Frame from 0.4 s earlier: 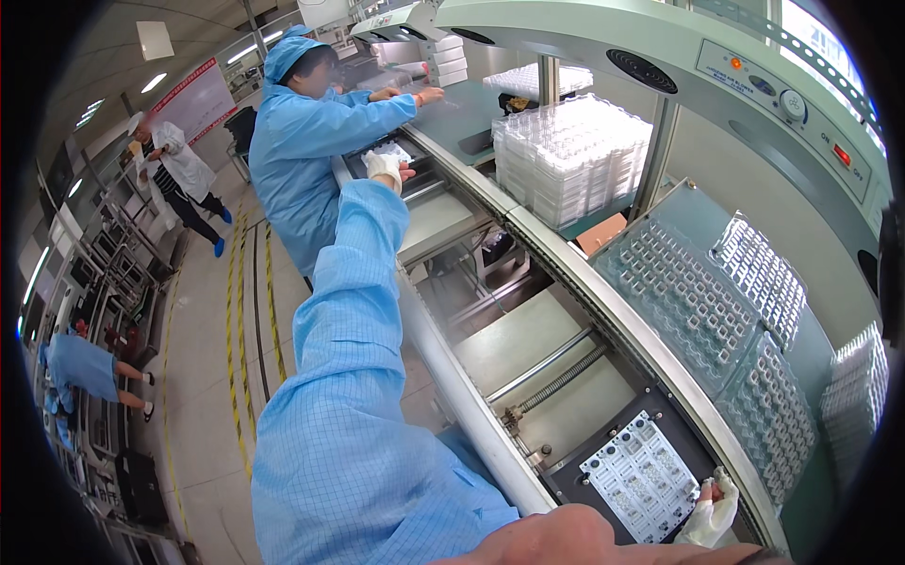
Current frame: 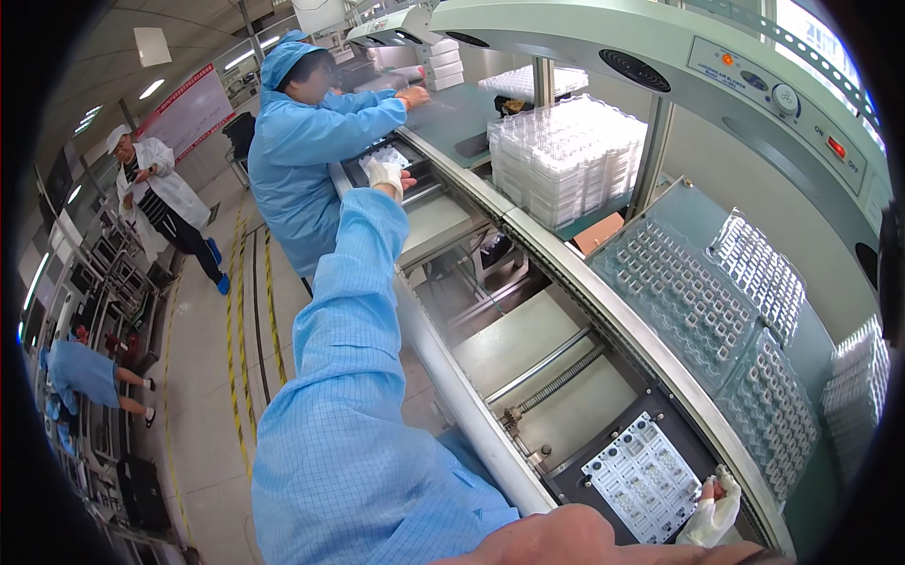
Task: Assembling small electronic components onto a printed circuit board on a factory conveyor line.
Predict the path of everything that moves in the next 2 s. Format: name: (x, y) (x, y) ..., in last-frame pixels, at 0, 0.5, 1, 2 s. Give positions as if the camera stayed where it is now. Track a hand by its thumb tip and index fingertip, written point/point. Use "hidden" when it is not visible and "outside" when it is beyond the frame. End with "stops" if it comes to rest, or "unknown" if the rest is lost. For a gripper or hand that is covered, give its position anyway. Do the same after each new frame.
left hand: (385, 156)/(399, 165) (564, 289)/(565, 263) (617, 380)/(642, 339) (614, 366)/(636, 333)

